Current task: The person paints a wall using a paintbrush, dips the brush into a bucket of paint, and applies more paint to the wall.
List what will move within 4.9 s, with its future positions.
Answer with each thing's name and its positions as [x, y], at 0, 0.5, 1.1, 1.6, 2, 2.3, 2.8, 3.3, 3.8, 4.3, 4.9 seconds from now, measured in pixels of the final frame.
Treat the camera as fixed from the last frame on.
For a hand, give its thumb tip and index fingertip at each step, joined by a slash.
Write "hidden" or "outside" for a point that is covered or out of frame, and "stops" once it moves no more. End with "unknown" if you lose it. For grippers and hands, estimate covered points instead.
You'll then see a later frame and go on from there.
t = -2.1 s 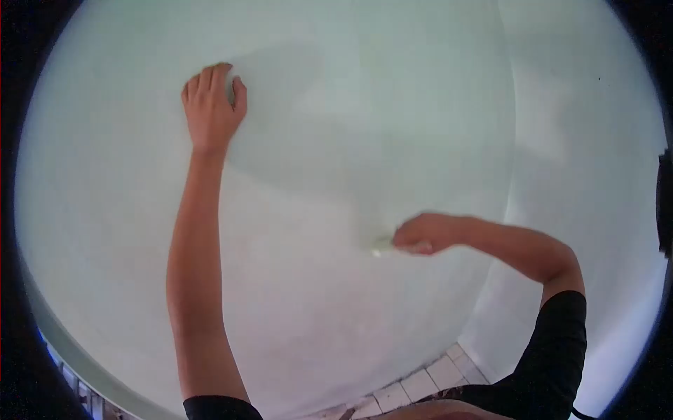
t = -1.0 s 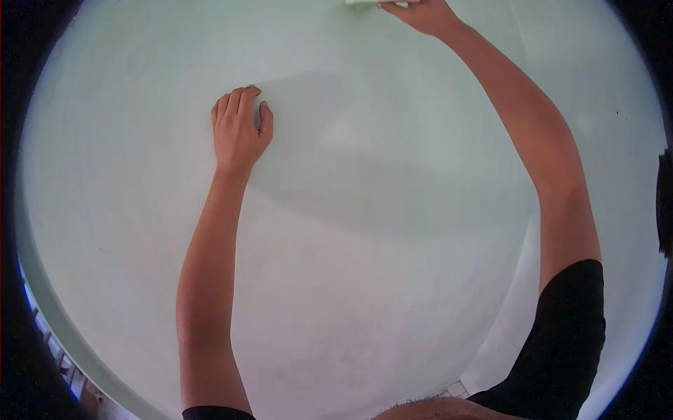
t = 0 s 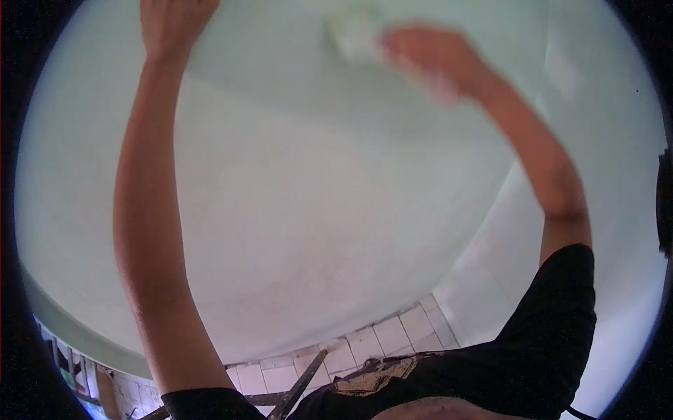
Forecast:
paintbrush with red-tipped handle: [381, 49] [442, 142] [403, 227] [401, 135] [389, 230] [391, 236] [394, 244] [396, 197] [408, 140] [389, 262] [385, 229]
left hand: outside outside [272, 109]/[281, 94] [263, 160]/[260, 148] [260, 161]/[259, 149] [263, 161]/[262, 150] [262, 159]/[261, 151] [264, 159]/[261, 151] [265, 159]/[263, 152] [265, 160]/[262, 152] [299, 215]/[302, 208]
right hand: [399, 67]/[383, 48] [454, 144]/[461, 149] [403, 221]/[408, 233] [408, 137]/[412, 153] [392, 222]/[397, 231] [413, 112]/[415, 122] [394, 240]/[399, 249] [397, 201]/[402, 210] [410, 127]/[415, 137] [387, 254]/[389, 262] [386, 231]/[392, 240]

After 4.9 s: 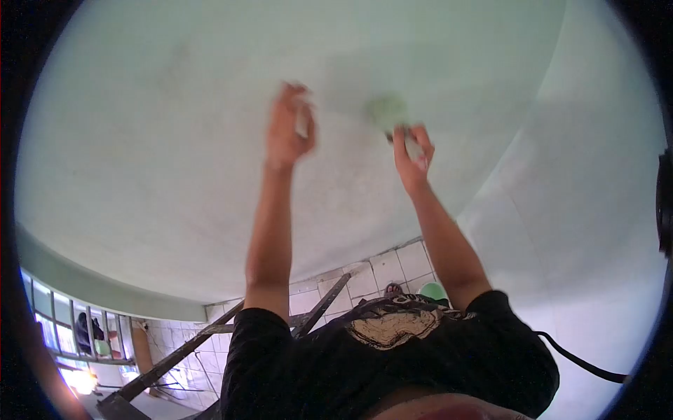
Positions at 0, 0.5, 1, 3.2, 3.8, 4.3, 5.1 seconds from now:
paintbrush with red-tipped handle: [397, 126] [407, 128] [417, 131] hidden [436, 163] [444, 157] [442, 150]
left hand: [304, 109]/[306, 100] [356, 139]/[354, 110] [352, 125]/[348, 95] [325, 59]/[322, 28] [318, 45]/[316, 23] [325, 48]/[325, 27] [327, 74]/[325, 54]
right hand: [398, 129]/[405, 138] outside [417, 127]/[423, 139] unknown

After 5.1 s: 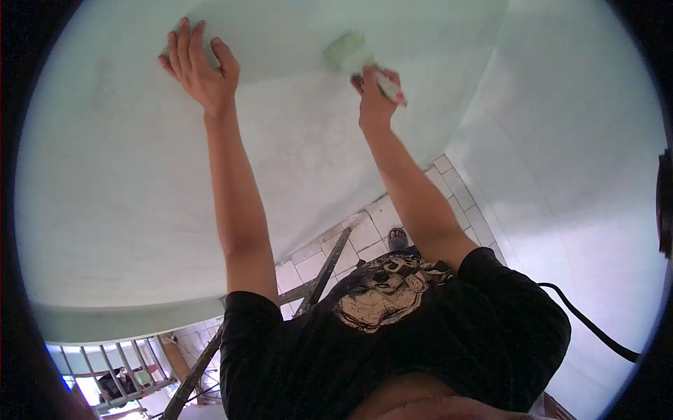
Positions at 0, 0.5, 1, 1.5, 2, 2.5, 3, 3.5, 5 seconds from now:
paintbrush with red-tipped handle: [364, 66] [366, 53] [372, 124] outside [371, 83] hidden hidden hidden [382, 29]
left hand: [214, 37]/[206, 23] [232, 51]/[223, 36] [233, 56]/[226, 40] [238, 59]/[231, 44] [248, 62]/[242, 48] [258, 65]/[254, 50] [276, 57]/[269, 43] [292, 49]/[287, 35] [279, 42]/[277, 31]
right hand: [369, 68]/[378, 72] [365, 45]/[373, 50] [373, 121]/[378, 127] outside [373, 74]/[376, 74] unknown

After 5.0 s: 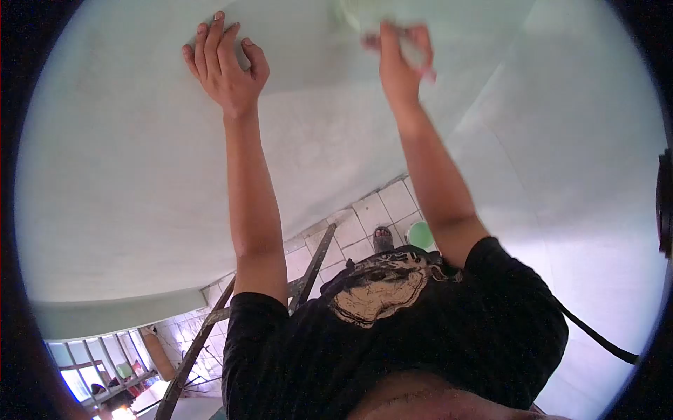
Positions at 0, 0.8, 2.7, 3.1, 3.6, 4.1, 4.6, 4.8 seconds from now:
paintbrush with red-tipped handle: [376, 27] outside hidden [390, 70] [447, 218] [473, 247] [472, 248] [464, 249]
right hand: [385, 27]/[392, 35] outside unknown

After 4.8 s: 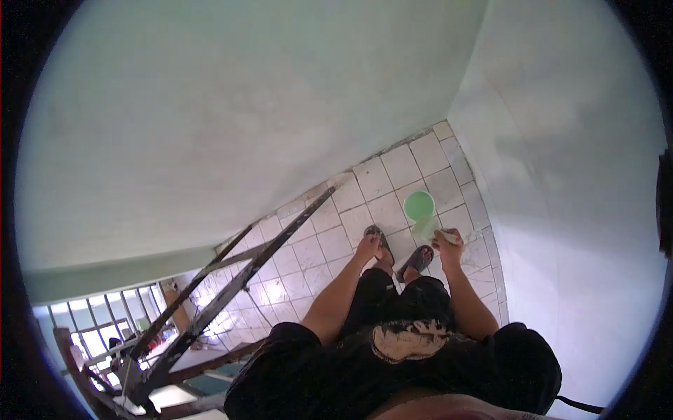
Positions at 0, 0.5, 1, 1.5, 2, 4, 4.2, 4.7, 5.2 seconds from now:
paintbrush with red-tipped handle: [433, 232] [439, 214] [419, 206] [420, 203] [417, 206] [433, 192] [430, 188] [364, 173] [274, 65]
left hand: [378, 237]/[380, 238] [386, 228]/[387, 231] [400, 227]/[400, 220] [402, 219]/[403, 213] [404, 220]/[403, 211] [366, 236]/[363, 239] [355, 231]/[354, 226] [256, 155]/[255, 144] [170, 81]/[159, 75]
right hand: [437, 231]/[441, 232] [441, 214]/[443, 215] [417, 206]/[419, 203] [416, 203]/[418, 200] [415, 207]/[416, 204] [437, 192]/[438, 191] [437, 189]/[438, 187] [376, 175]/[377, 175] [283, 73]/[290, 71]

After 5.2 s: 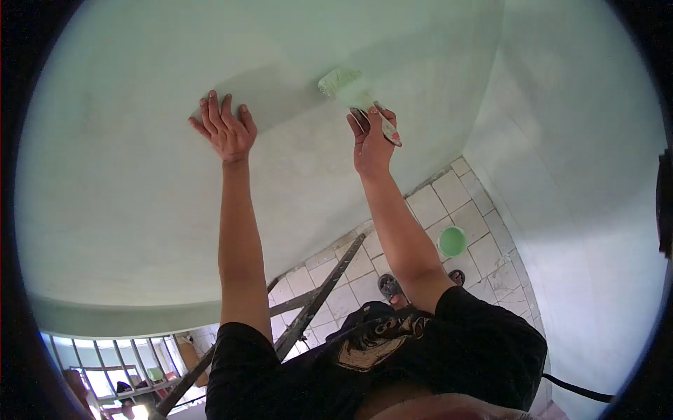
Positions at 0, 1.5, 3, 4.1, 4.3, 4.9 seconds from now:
paintbrush with red-tipped handle: [361, 101] [371, 123] [364, 142] [366, 86] [366, 134] [384, 138]
right hand: [373, 110]/[376, 109] [378, 125]/[383, 129] [367, 141]/[372, 143] [373, 87]/[378, 91] [371, 137]/[377, 141] [387, 139]/[389, 143]

